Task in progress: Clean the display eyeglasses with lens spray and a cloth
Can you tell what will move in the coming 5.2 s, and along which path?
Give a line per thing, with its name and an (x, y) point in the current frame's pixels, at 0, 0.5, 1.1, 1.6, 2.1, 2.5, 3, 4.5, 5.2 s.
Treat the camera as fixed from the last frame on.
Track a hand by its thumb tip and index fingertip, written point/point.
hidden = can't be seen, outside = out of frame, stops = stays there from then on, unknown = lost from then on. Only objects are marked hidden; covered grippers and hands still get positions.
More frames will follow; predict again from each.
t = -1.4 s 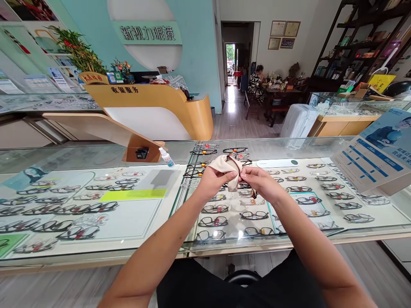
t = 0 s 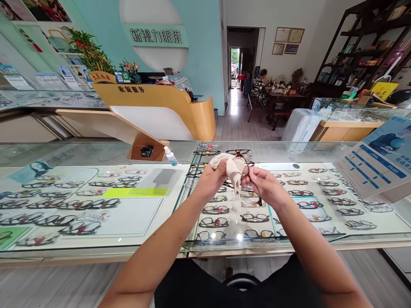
beige cleaning cloth: (231, 168) (227, 164) (235, 169) (239, 171) (253, 199) (254, 212) stops
tortoiseshell round eyeglasses: (247, 171) (257, 166) (245, 168) (249, 168) (277, 158) (273, 162) (255, 174) (244, 100) (240, 100)
left hand: (227, 159)/(231, 161) (226, 156)/(232, 156) (240, 172)/(241, 177) (250, 176)/(252, 171) (259, 213)/(253, 209) (257, 201)/(254, 203) (253, 187)/(248, 155) (230, 114)/(206, 93) (228, 111)/(202, 91)
right hand: (250, 175)/(250, 181) (264, 163)/(261, 169) (243, 173)/(242, 176) (246, 172)/(246, 175) (281, 156)/(278, 163) (277, 158)/(275, 165) (263, 179)/(264, 184) (265, 115)/(285, 90) (265, 116)/(277, 95)

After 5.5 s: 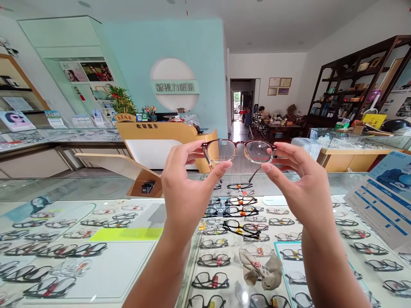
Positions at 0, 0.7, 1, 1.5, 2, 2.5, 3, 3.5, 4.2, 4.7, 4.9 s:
left hand: (229, 160)/(205, 143) (227, 160)/(205, 139) (225, 159)/(204, 136) (225, 158)/(208, 136) (227, 159)/(213, 143) (230, 156)/(216, 138) (227, 158)/(194, 137) (232, 161)/(199, 137) (237, 168)/(200, 139) stops
right hand: (263, 166)/(273, 145) (262, 166)/(267, 150) (257, 167)/(263, 154) (259, 165)/(266, 150) (265, 162)/(272, 141) (255, 167)/(269, 139) (266, 160)/(266, 140) (278, 150)/(270, 145) (276, 152)/(275, 146) stops

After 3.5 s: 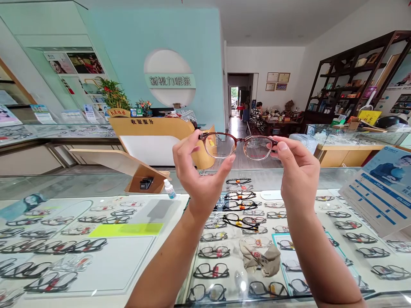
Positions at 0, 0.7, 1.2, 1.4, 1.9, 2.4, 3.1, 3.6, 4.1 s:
tortoiseshell round eyeglasses: (239, 145) (237, 146) (238, 146) (237, 146) (237, 147) (240, 146) (241, 146) (241, 148) (246, 152)
left hand: (233, 155)/(200, 131) (238, 162)/(202, 133) (238, 164)/(200, 134) (237, 163)/(200, 133) (236, 163)/(200, 131) (239, 164)/(203, 132) (239, 162)/(207, 135) (235, 160)/(206, 145) (228, 153)/(217, 146)
right hand: (278, 144)/(271, 140) (277, 146)/(276, 140) (276, 146)/(275, 141) (276, 146)/(273, 142) (276, 145)/(272, 143) (278, 142)/(278, 145) (277, 143)/(277, 145) (276, 142)/(276, 148) (288, 153)/(279, 149)

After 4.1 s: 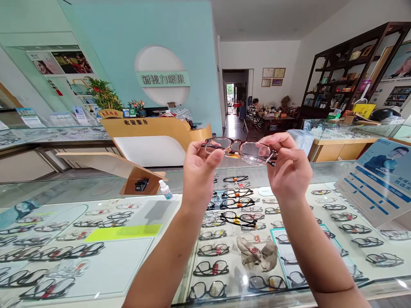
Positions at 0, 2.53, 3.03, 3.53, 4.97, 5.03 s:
tortoiseshell round eyeglasses: (236, 150) hidden (202, 189) stops
black-framed eyeglasses: hidden (200, 185) (202, 172) (237, 161) (234, 166) (234, 167)
right hand: (280, 149)/(271, 145) (202, 183)/(205, 180) (203, 174)/(204, 175) (239, 166)/(237, 160) (235, 168)/(237, 171) (235, 169)/(237, 171)

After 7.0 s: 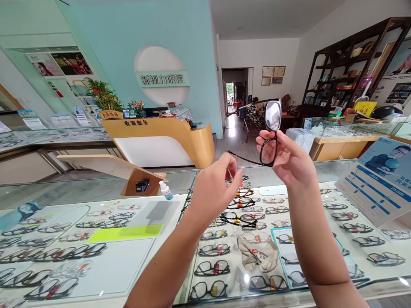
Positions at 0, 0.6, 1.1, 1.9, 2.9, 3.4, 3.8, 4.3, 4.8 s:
black-framed eyeglasses: (271, 133) (271, 137) (260, 142) (250, 148) (234, 153) (241, 149) (246, 146) (246, 146) (253, 143)
small white spray bottle: (166, 191) (166, 190) (167, 190) (204, 156) (206, 162) (191, 151) (174, 171) (171, 177) hidden
left hand: (240, 172)/(237, 172) (162, 168)/(161, 164) (175, 192)/(164, 190) (199, 145)/(211, 153) (216, 156)/(213, 165) (199, 153)/(196, 154) (180, 171)/(179, 170) (180, 181)/(173, 176) (195, 162)/(192, 157)
right hand: (274, 131)/(267, 138) (276, 132)/(267, 139) (263, 140)/(262, 147) (251, 145)/(253, 151) (233, 150)/(239, 157) (243, 144)/(245, 150) (248, 141)/(248, 147) (249, 140)/(250, 146) (254, 136)/(251, 144)

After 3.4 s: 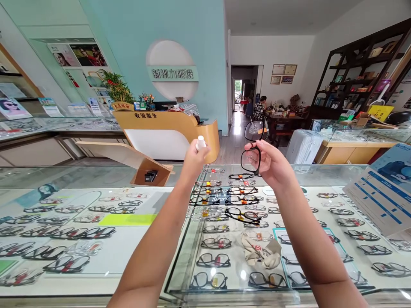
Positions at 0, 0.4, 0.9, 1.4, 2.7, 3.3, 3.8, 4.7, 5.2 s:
beige cleaning cloth: (261, 252) (261, 252) (261, 252) (261, 252) (232, 164) (229, 165) (234, 158) (238, 168) (238, 171)
black-framed eyeglasses: (253, 145) (258, 143) (259, 143) (265, 140) (266, 141) (249, 149) (251, 145) (248, 149) (244, 150)
small white spray bottle: (202, 145) (182, 164) (178, 169) hidden (179, 175) stops
left hand: (209, 147)/(205, 149) (188, 164)/(186, 164) (186, 174)/(180, 168) (203, 156)/(200, 151) (233, 156)/(231, 159) (232, 154)/(231, 155) (242, 162)/(236, 162) (244, 161)/(229, 154) (250, 171)/(244, 167)
right hand: (255, 141)/(256, 147) (261, 138)/(260, 144) (263, 137)/(262, 143) (268, 133)/(263, 141) (270, 135)/(267, 143) (249, 147)/(254, 154) (250, 144)/(256, 152) (244, 149)/(249, 155) (243, 152)/(246, 157)

